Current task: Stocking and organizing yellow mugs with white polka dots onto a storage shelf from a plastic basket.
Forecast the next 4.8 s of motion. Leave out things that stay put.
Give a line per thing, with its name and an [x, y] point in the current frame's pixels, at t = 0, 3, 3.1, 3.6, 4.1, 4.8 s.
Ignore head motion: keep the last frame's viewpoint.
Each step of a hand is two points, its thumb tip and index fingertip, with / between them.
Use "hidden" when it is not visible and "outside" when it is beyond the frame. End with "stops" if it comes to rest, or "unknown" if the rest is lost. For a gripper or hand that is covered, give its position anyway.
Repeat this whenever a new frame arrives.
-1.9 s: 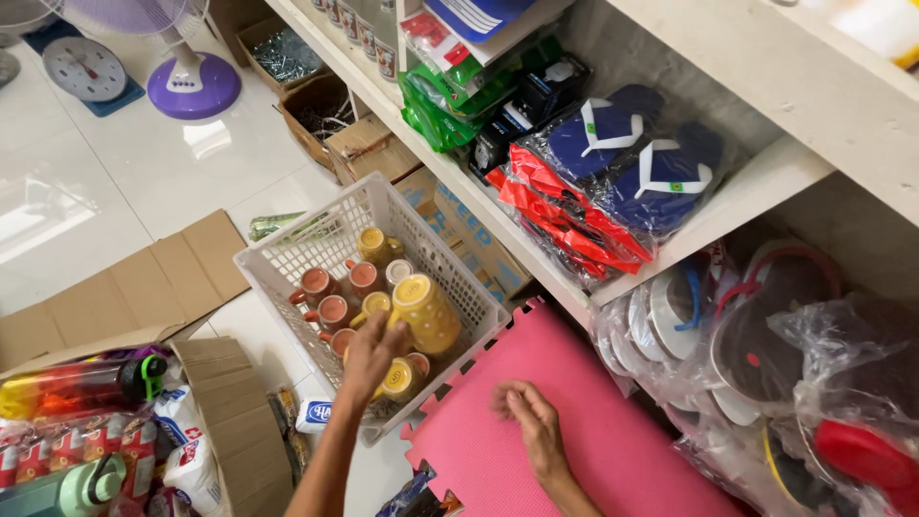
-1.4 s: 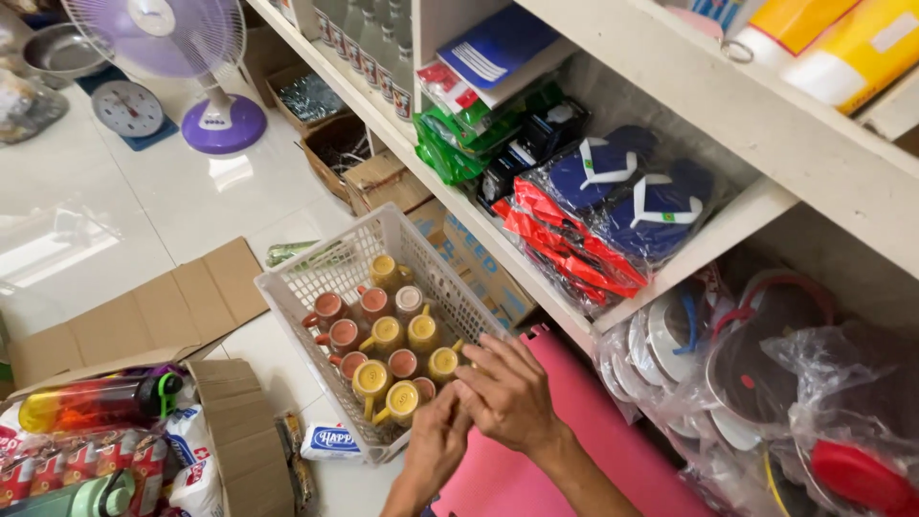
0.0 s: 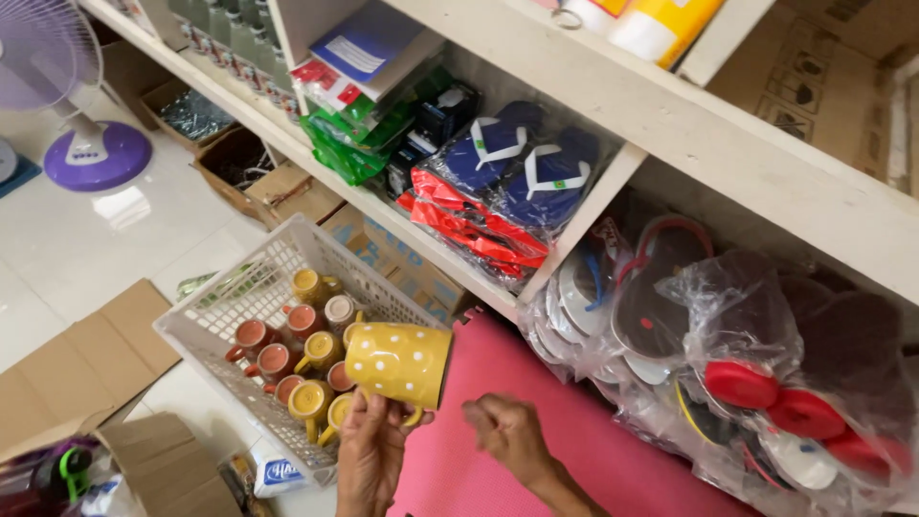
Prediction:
yellow polka dot mug: [398, 363] [666, 376] [743, 383] hidden outside outside
left hand: [378, 398]/[388, 391] [528, 323]/[550, 314] [629, 288]/[652, 281] outside outside outside
right hand: [472, 408]/[467, 419] [831, 499]/[847, 487] outside unknown

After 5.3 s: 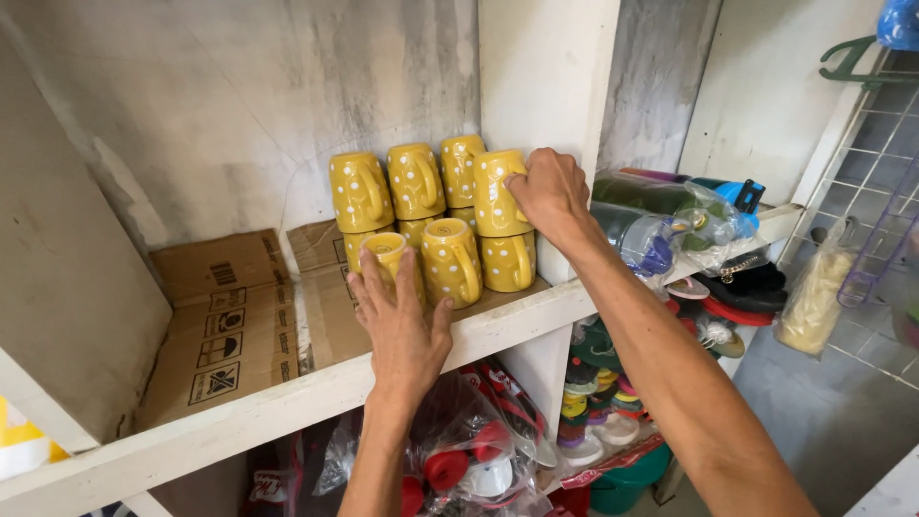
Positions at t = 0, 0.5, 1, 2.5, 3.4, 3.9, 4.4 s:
left hand: [449, 305]/[408, 249] [447, 305]/[405, 250] [448, 305]/[404, 252] [411, 337]/[402, 308] outside outside outside
right hand: [511, 181]/[533, 189] [514, 181]/[527, 149] [519, 191]/[534, 157] [508, 297]/[518, 268] outside outside outside

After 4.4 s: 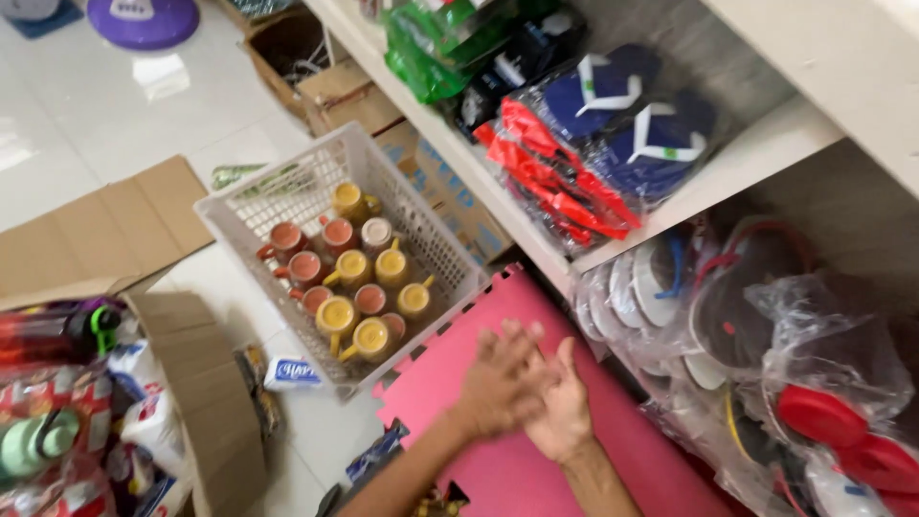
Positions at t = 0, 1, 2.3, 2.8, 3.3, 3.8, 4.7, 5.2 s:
yellow polka dot mug: [336, 317] [341, 313] [339, 284] [424, 301] [466, 324] [478, 335] [512, 330] [531, 348]
left hand: [544, 398]/[558, 360] [363, 337]/[335, 313] [342, 316]/[312, 288] [404, 340]/[394, 310] [431, 366]/[408, 317] [439, 373]/[417, 320] [459, 369]/[449, 329] [457, 381]/[463, 355]
right hand: [573, 340]/[508, 326] [524, 353]/[497, 349] [517, 356]/[493, 351] [489, 369]/[483, 352] [488, 370]/[496, 335] [492, 376]/[504, 341] [491, 395]/[480, 369] [511, 377]/[507, 333]

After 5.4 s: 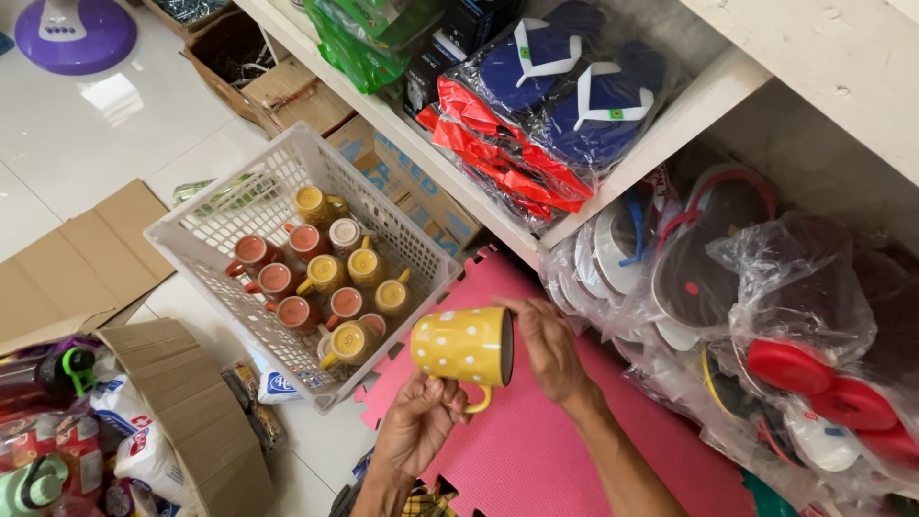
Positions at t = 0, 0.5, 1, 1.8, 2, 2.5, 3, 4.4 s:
yellow polka dot mug: [461, 346] [472, 353] [449, 323] [481, 341] [486, 341] [500, 336] [504, 337] [519, 384]
left hand: [438, 382]/[447, 362] [444, 382]/[455, 365] [429, 361]/[438, 336] [455, 376]/[455, 334] [458, 382]/[455, 330] [476, 384]/[449, 331] [480, 382]/[457, 339] [531, 434]/[503, 335]
right hand: [530, 308]/[496, 297] [513, 317]/[511, 302] [534, 337]/[521, 323] [538, 364]/[539, 311] [543, 350]/[529, 294] [528, 391]/[524, 380] [494, 407]/[508, 371] [550, 429]/[559, 422]

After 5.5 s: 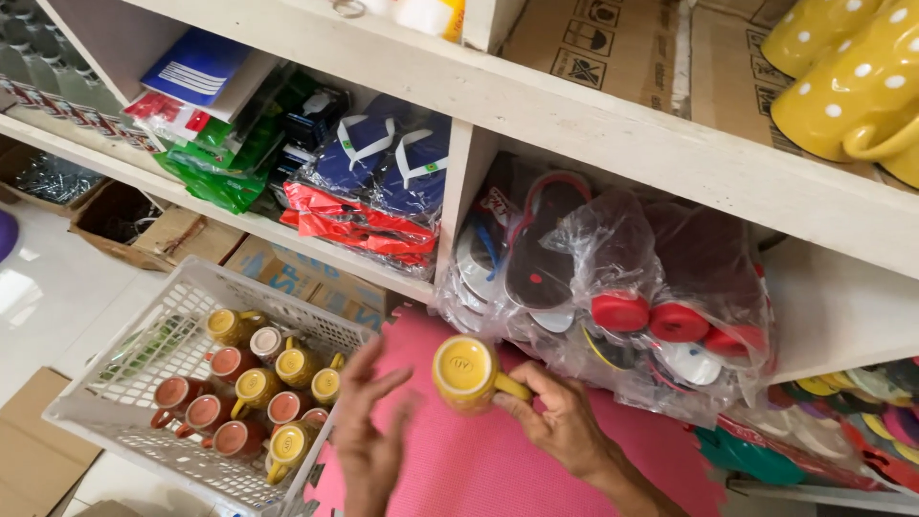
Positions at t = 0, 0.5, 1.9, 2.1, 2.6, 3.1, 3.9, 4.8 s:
yellow polka dot mug: [467, 373] [476, 369] [511, 383] [506, 391] [527, 380] [531, 374] [562, 357] [620, 332]
left hand: [425, 403]/[415, 378] [487, 399]/[470, 348] [431, 368]/[431, 353] [489, 388]/[474, 332] [490, 411]/[487, 340] [466, 379]/[468, 333] [490, 371]/[480, 321] [566, 353]/[509, 291]
right hand: [499, 396]/[505, 388] [509, 392]/[517, 380] [555, 392]/[552, 390] [548, 402]/[548, 402] [584, 403]/[585, 401] [627, 404]/[609, 402] [659, 410]/[644, 406] [699, 363]/[676, 370]

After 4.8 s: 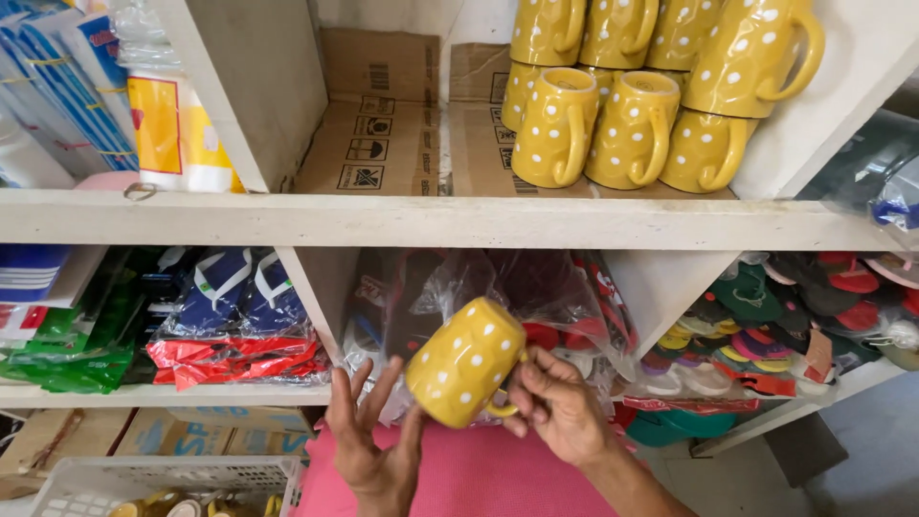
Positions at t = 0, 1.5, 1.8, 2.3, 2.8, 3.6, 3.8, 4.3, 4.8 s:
yellow polka dot mug: [465, 362] [529, 323] [517, 329] [534, 308] [789, 20] [705, 23] [700, 31] [698, 33] [694, 39]
left hand: [423, 399]/[340, 368] [470, 377]/[387, 330] [448, 345]/[384, 311] [517, 375]/[453, 314] [596, 280]/[573, 215] [643, 158]/[633, 84] [650, 154]/[628, 72] [658, 161]/[623, 77] [672, 164]/[619, 83]
right hand: [531, 363]/[517, 376] [591, 330]/[573, 339] [592, 335]/[576, 356] [613, 336]/[591, 344] [848, 51]/[837, 75] [719, 9]/[745, 36] [712, 20]/[729, 41] [712, 16]/[729, 36] [709, 22]/[737, 41]

